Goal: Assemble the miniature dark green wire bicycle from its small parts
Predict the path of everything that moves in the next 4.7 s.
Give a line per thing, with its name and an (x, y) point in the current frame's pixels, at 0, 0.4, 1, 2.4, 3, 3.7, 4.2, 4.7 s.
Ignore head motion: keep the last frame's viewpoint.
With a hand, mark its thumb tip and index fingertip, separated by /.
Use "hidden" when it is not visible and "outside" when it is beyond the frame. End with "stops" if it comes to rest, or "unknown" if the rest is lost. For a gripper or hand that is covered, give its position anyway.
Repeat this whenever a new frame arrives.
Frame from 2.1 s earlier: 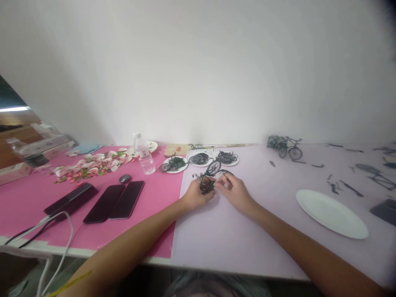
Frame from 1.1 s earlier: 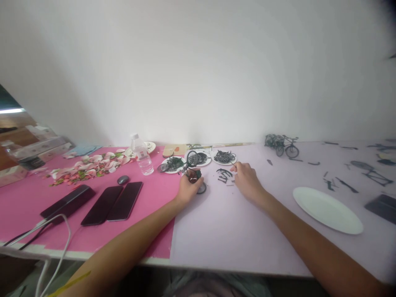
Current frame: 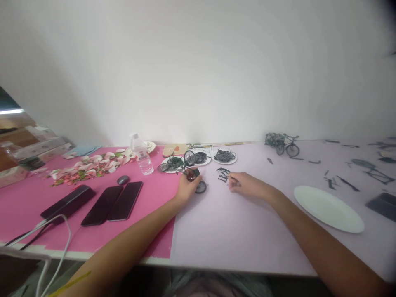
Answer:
miniature dark green wire bicycle: (192, 171) (193, 171) (194, 171) (205, 174) (206, 175) (207, 176) (206, 175) (200, 174)
small thin screwdriver: (233, 179) (226, 182) (225, 181) (228, 173) (225, 176) (228, 173) (227, 172) (223, 176)
left hand: (202, 175)/(198, 171) (203, 176)/(198, 171) (203, 176)/(199, 171) (214, 188)/(213, 180) (217, 191)/(215, 187) (217, 191)/(216, 185) (218, 192)/(216, 184) (211, 182)/(207, 175)
right hand: (234, 190)/(235, 186) (224, 189)/(228, 187) (223, 188)/(227, 186) (221, 178)/(228, 179) (217, 181)/(225, 183) (214, 183)/(226, 179) (215, 183)/(226, 180) (223, 172)/(223, 178)

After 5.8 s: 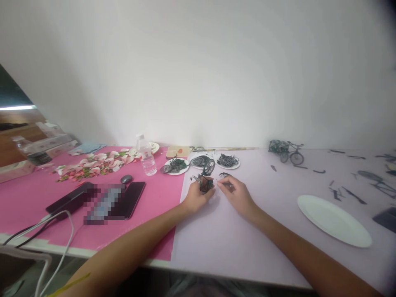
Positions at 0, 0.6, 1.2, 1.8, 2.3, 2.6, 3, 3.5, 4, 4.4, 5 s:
right hand: (219, 183)/(218, 185) (219, 187)/(219, 184) (219, 185)/(221, 186) (219, 184)/(224, 190) (220, 188)/(221, 187) (219, 187)/(222, 189) (219, 185)/(224, 192) (220, 188)/(221, 188) (220, 184)/(226, 192) (220, 188)/(221, 188) (219, 187)/(222, 189)

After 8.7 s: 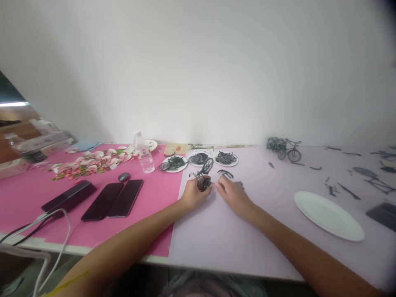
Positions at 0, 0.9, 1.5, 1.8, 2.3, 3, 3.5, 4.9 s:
miniature dark green wire bicycle: (204, 177) (204, 177) (204, 177) (204, 176) (201, 175) (205, 176) (206, 176) (214, 169)
small thin screwdriver: (218, 184) (217, 183) (218, 184) (219, 183) (218, 183) (222, 179) (223, 178) hidden
left hand: (211, 187)/(210, 180) (210, 186)/(210, 180) (210, 187)/(210, 180) (210, 187)/(210, 180) (212, 184)/(208, 176) (215, 187)/(211, 179) (215, 189)/(212, 181) (215, 186)/(204, 170)
right hand: (216, 183)/(222, 189) (217, 185)/(218, 187) (217, 184)/(221, 189) (217, 182)/(222, 188) (217, 182)/(219, 190) (216, 183)/(224, 186) (217, 184)/(224, 184) (220, 180)/(231, 182)

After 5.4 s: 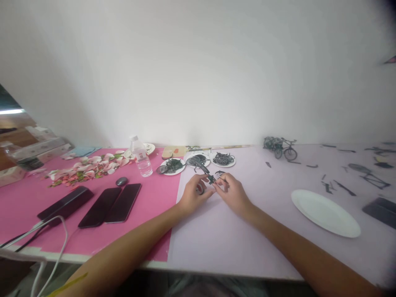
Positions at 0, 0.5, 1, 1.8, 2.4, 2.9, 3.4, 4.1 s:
left hand: (215, 190)/(209, 176) (213, 185)/(206, 181) (210, 183)/(205, 180) (209, 181)/(206, 180) (210, 182)/(205, 179) (209, 181)/(203, 179) stops
right hand: (216, 184)/(226, 188) (214, 186)/(222, 190) (214, 186)/(218, 187) (214, 187)/(215, 186) (214, 187)/(219, 187) (215, 186)/(226, 187) (238, 170)/(239, 172) (238, 188)/(243, 183)

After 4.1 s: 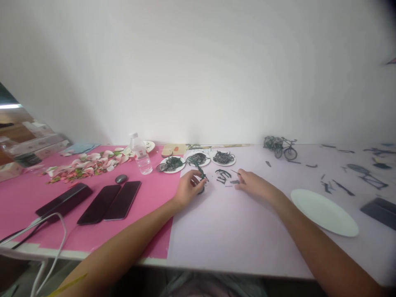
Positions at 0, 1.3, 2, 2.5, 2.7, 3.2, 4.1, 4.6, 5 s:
miniature dark green wire bicycle: (200, 174) (212, 178) (213, 179) (213, 180) (213, 180) (213, 178) (210, 177) stops
left hand: (207, 179)/(202, 176) (211, 188)/(210, 183) (211, 189)/(211, 184) (208, 190)/(210, 184) (210, 190)/(211, 185) (209, 189)/(210, 184) (209, 186)/(208, 180) (209, 185)/(207, 180) (209, 182)/(206, 178)
right hand: (238, 187)/(242, 182) (215, 187)/(226, 184) (214, 191)/(219, 184) (217, 193)/(215, 183) (221, 194)/(217, 185) (221, 195)/(219, 185) (244, 183)/(242, 179) (241, 183)/(240, 181) (235, 183)/(236, 180)

